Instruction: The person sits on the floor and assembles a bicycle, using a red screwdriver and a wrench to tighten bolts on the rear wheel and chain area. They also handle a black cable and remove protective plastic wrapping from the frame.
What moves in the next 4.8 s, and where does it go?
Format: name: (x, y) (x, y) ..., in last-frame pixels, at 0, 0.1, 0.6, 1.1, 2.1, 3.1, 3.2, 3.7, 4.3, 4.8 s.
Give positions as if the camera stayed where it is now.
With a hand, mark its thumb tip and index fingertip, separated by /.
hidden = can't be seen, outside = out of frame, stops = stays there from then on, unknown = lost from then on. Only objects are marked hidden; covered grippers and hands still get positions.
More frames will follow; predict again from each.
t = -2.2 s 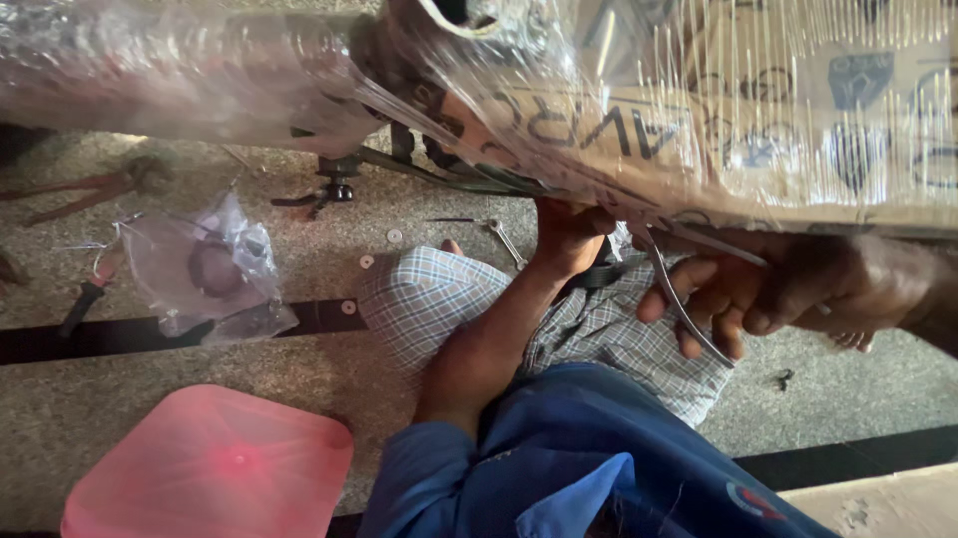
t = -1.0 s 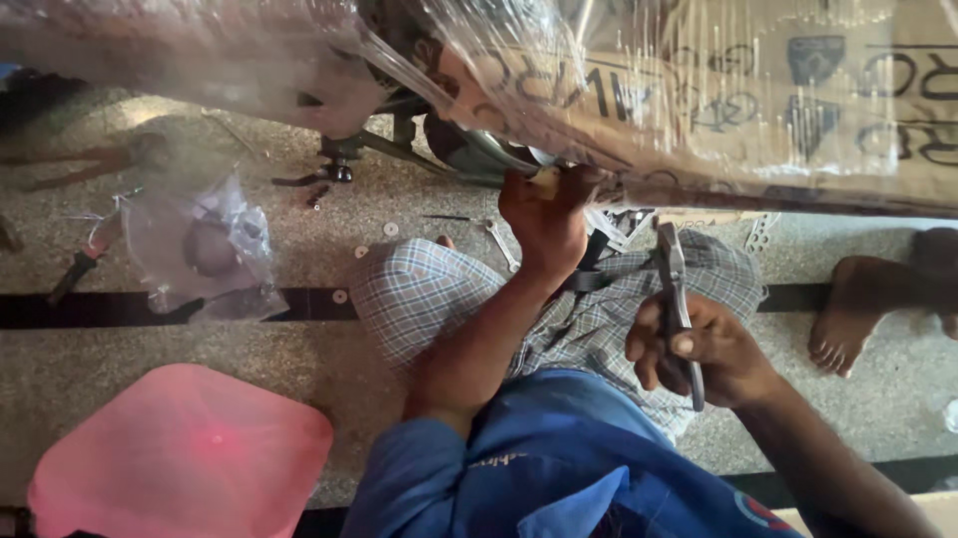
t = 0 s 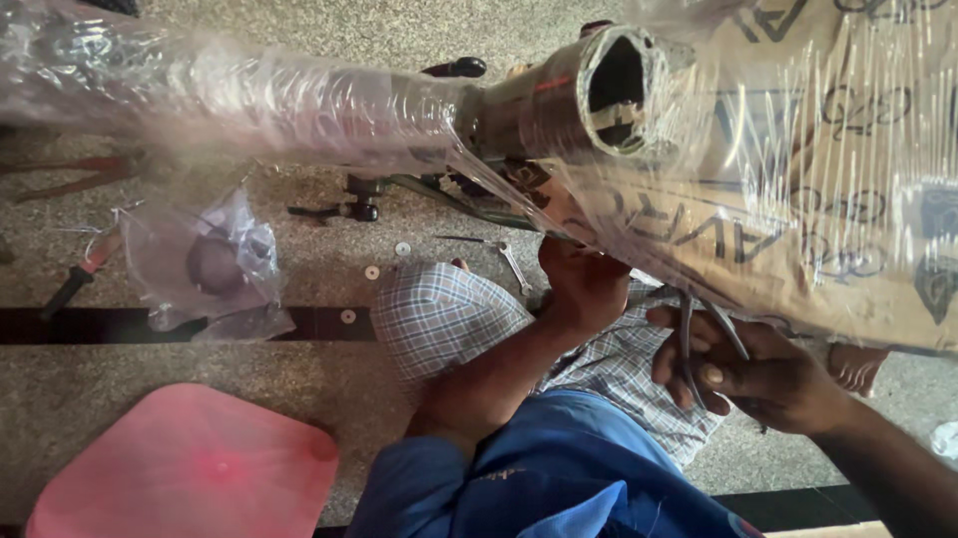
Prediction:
children's bicycle in protective wrapping: (516, 149) (519, 148) (474, 147) (463, 145) (463, 141) (465, 177) (467, 168) (461, 130) (464, 119) (519, 106)
silver metal pliers: (700, 317) (697, 318) (686, 336) (679, 343) (684, 324) hidden hidden (570, 299) stops
left hand: (638, 243)/(630, 221) (638, 244)/(632, 223) (603, 241)/(564, 213) (602, 235)/(575, 211) (603, 239)/(575, 217) (578, 277)/(549, 262) (570, 270)/(536, 263) (583, 250)/(563, 229) (636, 219)/(615, 233) (648, 308)/(623, 278)
right hand: (705, 371)/(650, 316) (721, 388)/(655, 309) (780, 393)/(657, 306) (774, 399)/(651, 311) (755, 410)/(630, 304) (532, 321)/(534, 307) (520, 312)/(521, 298) (747, 238)/(753, 226) (763, 151)/(754, 146) (630, 344)/(639, 319)

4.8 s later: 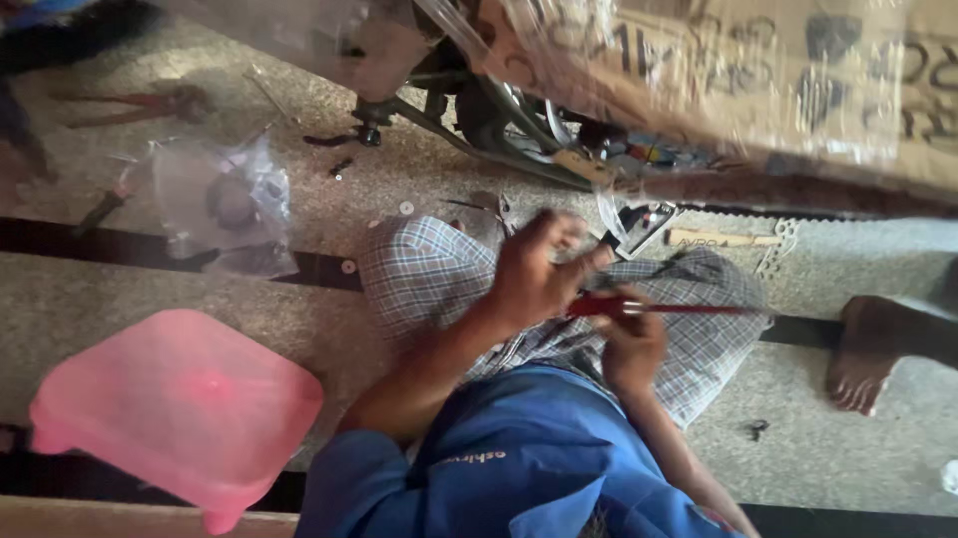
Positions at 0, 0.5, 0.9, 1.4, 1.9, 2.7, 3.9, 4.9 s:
children's bicycle in protective wrapping: (479, 67) (479, 67) (479, 67) (479, 67) (479, 67) (479, 67) (500, 68) (491, 76)
red screwdriver: (644, 308) (559, 229) (569, 217) (579, 222) (573, 217) (543, 269) (584, 203) (576, 225)
left hand: (609, 255)/(588, 226) (537, 260)/(543, 207) (552, 246)/(552, 200) (568, 245)/(564, 204) (564, 236)/(558, 200) (565, 237)/(574, 219) (577, 229)/(567, 199) (577, 238)/(579, 217)
right hand: (605, 320)/(616, 295) (617, 250)/(616, 245) (602, 241)/(608, 236) (592, 246)/(596, 241) (592, 249)/(595, 243) (587, 250)/(590, 245) (600, 198)/(602, 189) (602, 220)/(621, 188)

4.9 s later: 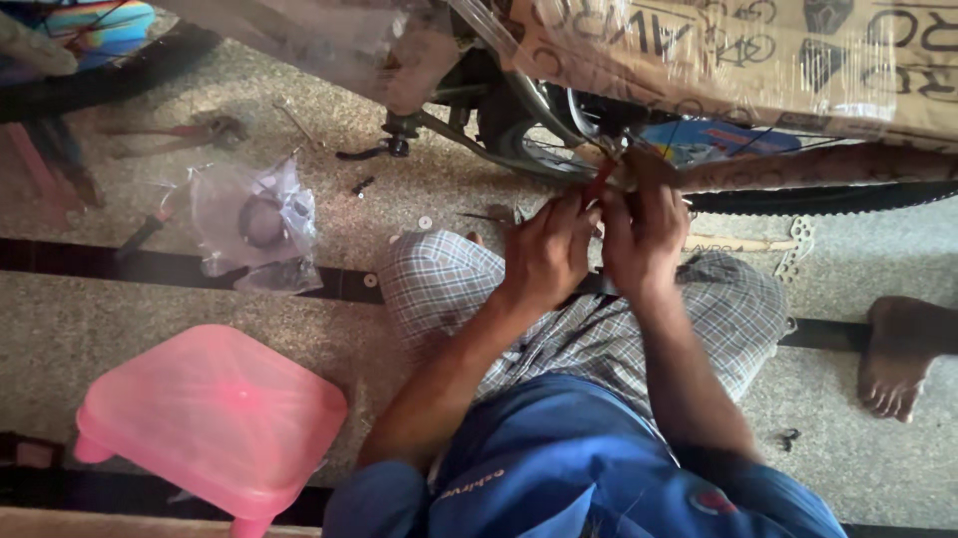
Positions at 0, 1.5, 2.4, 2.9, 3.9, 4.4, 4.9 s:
children's bicycle in protective wrapping: (494, 67) (499, 120) (483, 80) (492, 74) (477, 78) (494, 72) (539, 34)
red screwdriver: hidden (516, 277) (521, 268) (539, 266) (657, 338) stops
left hand: (592, 213)/(592, 193) (639, 202)/(609, 186) (623, 156)/(586, 132) (615, 151)/(591, 131) (409, 135)/(403, 137) (589, 160)/(583, 152) (650, 122)/(645, 119)
right hand: (616, 193)/(631, 157) (526, 344)/(511, 326) (523, 297)/(528, 284) (543, 297)/(546, 288) (626, 250)/(644, 231) (589, 257)/(586, 257) (614, 221)/(619, 236)

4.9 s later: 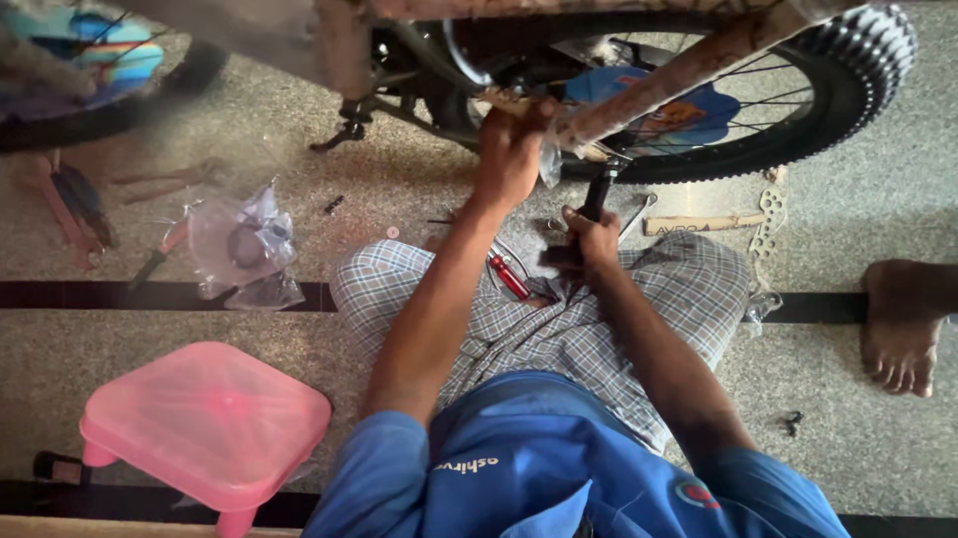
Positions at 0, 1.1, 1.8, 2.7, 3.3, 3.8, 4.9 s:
children's bicycle in protective wrapping: (434, 45) (519, 22) (513, 44) (433, 86) (388, 123) (442, 105) (449, 77)
left hand: (547, 106)/(548, 105) (577, 40)/(585, 57) (535, 38)/(524, 34) (316, 32)/(306, 33) (490, 196)/(434, 164) (526, 250)/(410, 228) (362, 158)/(304, 92)
right hand: (564, 210)/(571, 224) (935, 143)/(925, 135) (842, 235)/(808, 189) (551, 255)/(546, 235) (503, 273)/(491, 265) (488, 58)/(478, 57) (470, 21)/(461, 45)

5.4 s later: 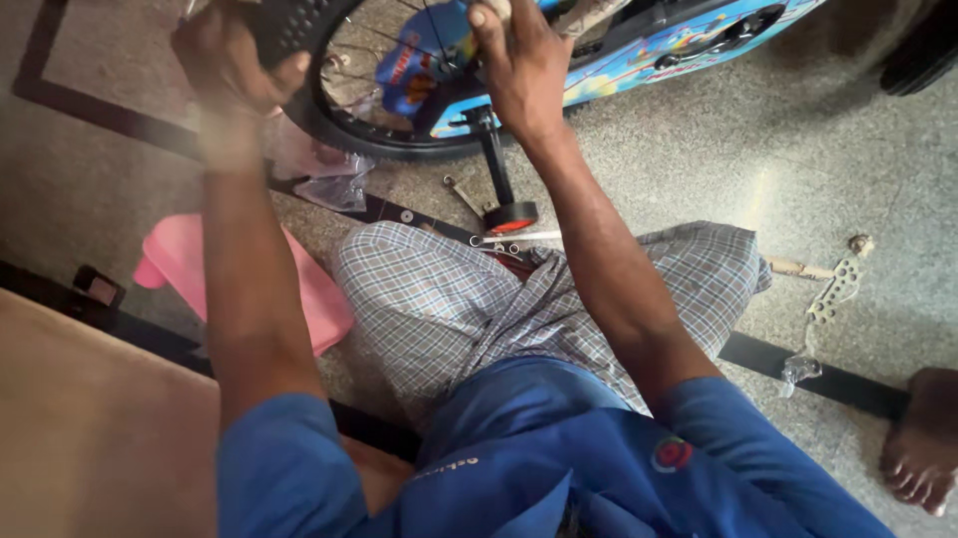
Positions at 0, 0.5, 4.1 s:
children's bicycle in protective wrapping: (554, 37) (539, 57) (552, 113)
left hand: (298, 58)/(241, 5) (460, 95)/(442, 65) (557, 100)/(548, 82)
right hand: (477, 15)/(491, 9) (500, 51)/(503, 40) (592, 222)/(598, 217)

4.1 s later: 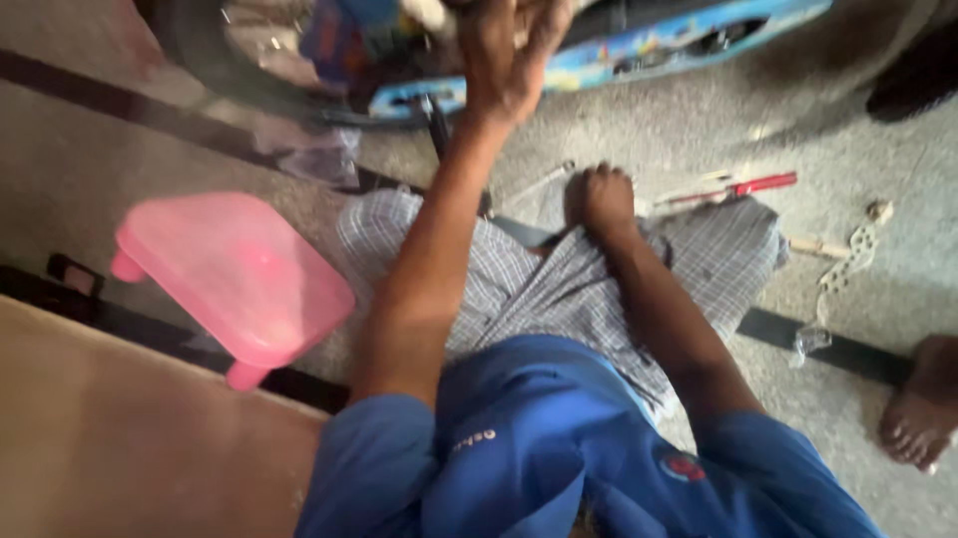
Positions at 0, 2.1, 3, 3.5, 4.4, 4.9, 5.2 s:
children's bicycle in protective wrapping: (554, 33) (619, 8) (632, 30) (634, 35) outside (664, 5) (675, 8)
small silver wrench: (692, 182) (692, 182) hidden hidden (655, 89) (626, 32) (645, 37)
left hand: (561, 12)/(550, 4) outside/(589, 18) (594, 10)/(569, 21) (605, 12)/(579, 27) outside/(602, 17) outside/(594, 28) outside/(605, 27)

